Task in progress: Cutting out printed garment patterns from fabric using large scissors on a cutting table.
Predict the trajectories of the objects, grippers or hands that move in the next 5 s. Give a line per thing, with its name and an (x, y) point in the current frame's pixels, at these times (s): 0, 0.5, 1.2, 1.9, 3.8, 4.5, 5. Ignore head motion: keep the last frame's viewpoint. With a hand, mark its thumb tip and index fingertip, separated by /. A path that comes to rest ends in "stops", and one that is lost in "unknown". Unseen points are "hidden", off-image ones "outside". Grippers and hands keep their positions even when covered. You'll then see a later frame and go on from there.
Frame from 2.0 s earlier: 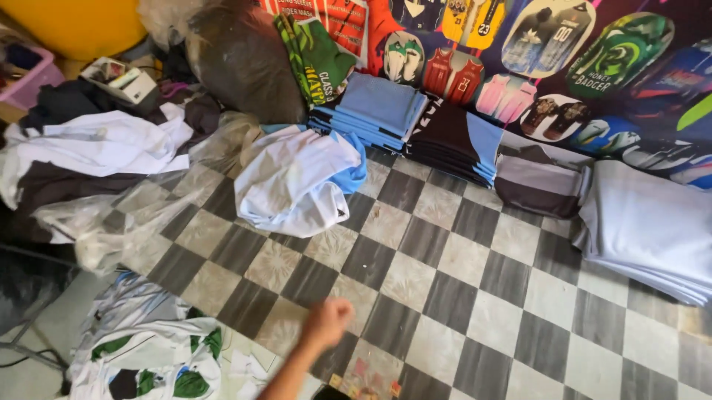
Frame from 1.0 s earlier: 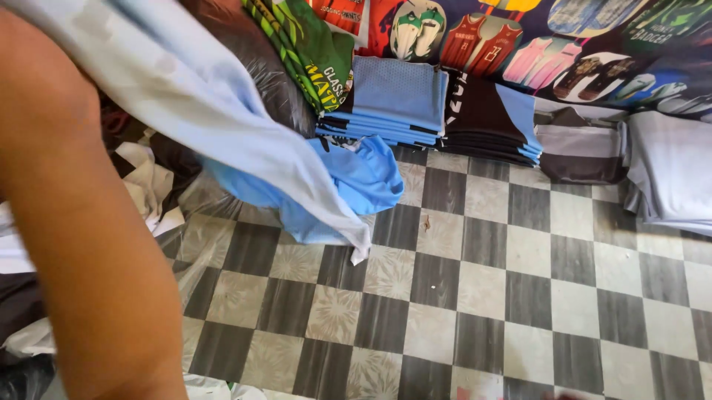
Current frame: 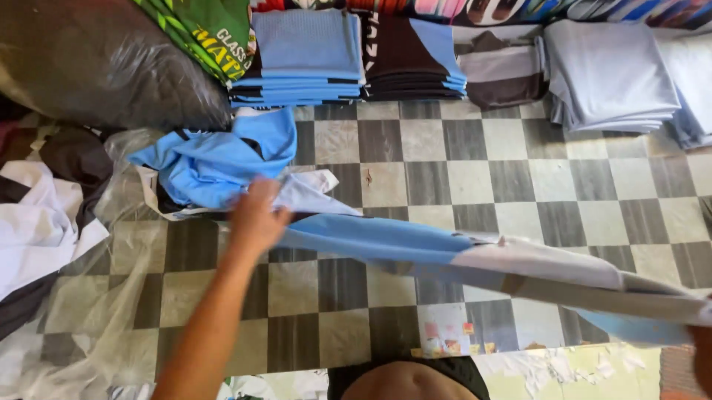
light blue printed jersey panel: (445, 253) (532, 305) (604, 308) (582, 309) (512, 209) (456, 198) (470, 250)
left hand: (287, 212)/(277, 194) (521, 345)/(506, 296) (616, 310)/(596, 321) (624, 339)/(608, 341) (211, 288)/(214, 267) (276, 293)/(282, 282) (222, 347)/(222, 337)

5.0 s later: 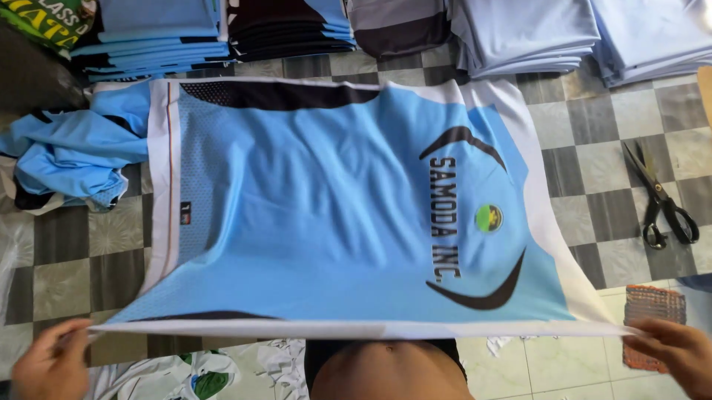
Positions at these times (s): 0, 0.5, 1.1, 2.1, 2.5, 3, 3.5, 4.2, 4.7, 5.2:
light blue printed jersey panel: (345, 211) (366, 234) (358, 228) (355, 217) (347, 240) (362, 180) (357, 197) (384, 201) (394, 203) (381, 211)
left hand: (84, 329)/(87, 320) (83, 261)/(83, 239) (163, 143)/(157, 139) (144, 127)/(144, 135) (186, 155)/(170, 139) (210, 201)/(185, 184) (171, 247)/(164, 258) (166, 267)/(164, 263) (156, 281)/(158, 276) (159, 291)/(160, 286)
right hand: (625, 337)/(618, 335) (660, 283)/(659, 280) (597, 235)/(601, 238) (587, 208)/(590, 212) (584, 217)/(589, 219) (541, 183)/(556, 171) (575, 259)/(587, 264) (587, 262)/(592, 265) (592, 284)/(590, 270) (589, 264)/(597, 261)

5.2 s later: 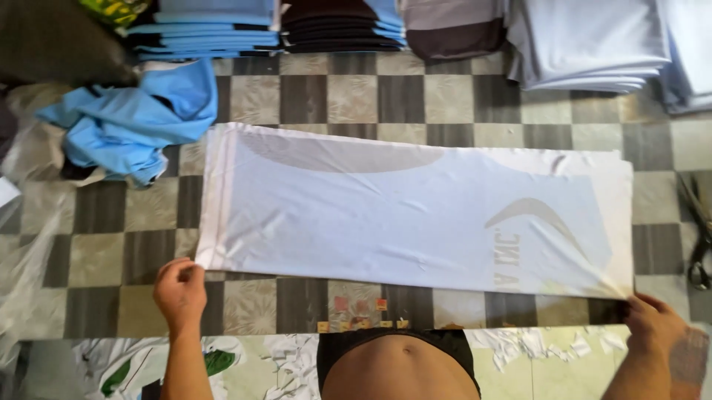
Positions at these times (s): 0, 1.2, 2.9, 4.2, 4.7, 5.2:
light blue printed jersey panel: (417, 213) (390, 224) (437, 253) (390, 262) (388, 260) (402, 259)
left hand: (193, 267)/(195, 262) (198, 272)/(193, 276) (225, 162)/(226, 159) (200, 175)/(200, 171) (202, 173)/(203, 171) (201, 164)/(203, 161)

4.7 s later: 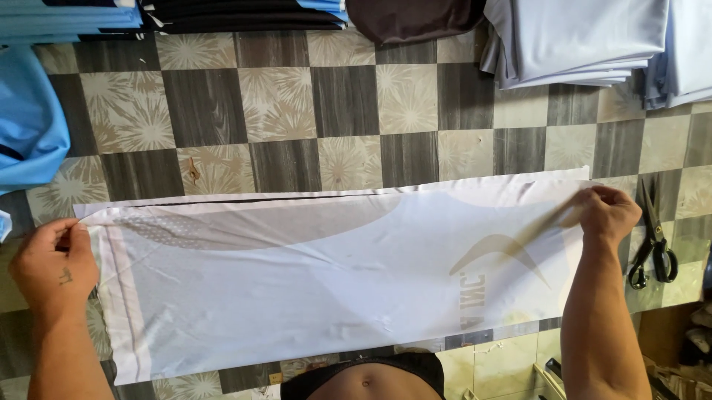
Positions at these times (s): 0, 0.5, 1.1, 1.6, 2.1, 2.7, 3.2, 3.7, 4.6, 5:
light blue printed jersey panel: (339, 276) (354, 273) (368, 262) (373, 260) (361, 251) (323, 225) (323, 225) (323, 225) (323, 225) (335, 216)
large black scissors: (653, 236) (653, 236) (653, 236) (653, 236) (653, 236) (653, 236) (664, 241) (662, 299) (585, 346) (605, 354)
left hand: (74, 225)/(74, 220) (65, 221)/(68, 214) (75, 211)/(77, 206) (76, 202)/(79, 199) (157, 241)/(125, 214) (173, 310)/(129, 289) (262, 320)/(222, 309) (529, 325)/(542, 300) (407, 299)/(398, 280) (365, 312)/(348, 299)
right hand: (588, 196)/(589, 184) (594, 180)/(598, 185) (608, 187)/(613, 185) (614, 186)/(617, 186) (527, 200)/(535, 190) (541, 277)/(559, 266) (629, 265)/(664, 254) (608, 320)/(603, 310) (546, 365)/(536, 358) (556, 366)/(562, 370)

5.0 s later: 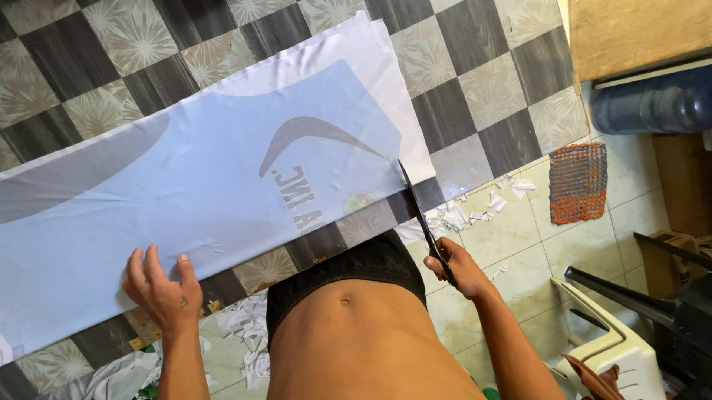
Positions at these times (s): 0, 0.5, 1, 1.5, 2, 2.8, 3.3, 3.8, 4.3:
light blue printed jersey panel: (211, 187) (213, 188) (209, 190) (206, 183) (207, 181) (206, 172) (210, 175) (210, 189) (221, 183)
large black scissors: (424, 222) (421, 223) (414, 218) (410, 218) (404, 213) (396, 197) (396, 189) (436, 178) (436, 154)
left hand: (179, 258)/(153, 249) (169, 261)/(140, 253) (161, 262)/(128, 254) (160, 262)/(125, 254) (160, 262)/(126, 254) (163, 259)/(127, 250) (164, 259)/(127, 251) (177, 266)/(139, 267) (214, 270)/(179, 273)
right hand: (423, 258)/(441, 261) (418, 259)/(437, 265) (411, 253)/(422, 260) (403, 250)/(420, 258) (392, 241)/(407, 254) (377, 219)/(387, 237) (379, 205)/(386, 228) (431, 217)/(445, 233) (437, 198)/(452, 205)

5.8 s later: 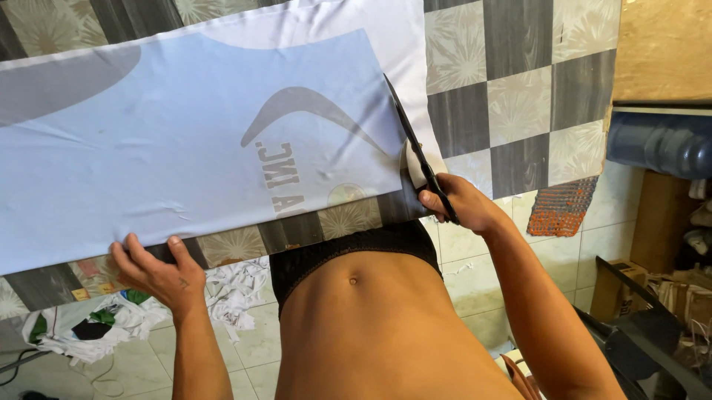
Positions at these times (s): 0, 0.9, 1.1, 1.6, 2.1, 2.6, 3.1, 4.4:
light blue printed jersey panel: (206, 139) (200, 131) (186, 137) (171, 142) (151, 150) (138, 150) (160, 143) (196, 151)
large black scissors: (417, 148) (405, 114) (404, 111) (395, 91) (389, 81) (385, 50) outside (427, 9)
left hand: (171, 239)/(133, 235) (169, 238)/(132, 234) (169, 237)/(132, 234) (170, 239)/(133, 236) (169, 241)/(133, 238) (229, 216)/(179, 214) (416, 145)/(392, 110) (422, 139)/(397, 105)
right hand: (418, 194)/(435, 203) (407, 161)/(424, 171) (406, 158)/(421, 167) (395, 133)/(416, 147) (387, 115)/(418, 130) (385, 87)/(411, 102) (505, 31)/(532, 26) (479, 28)/(489, 3)

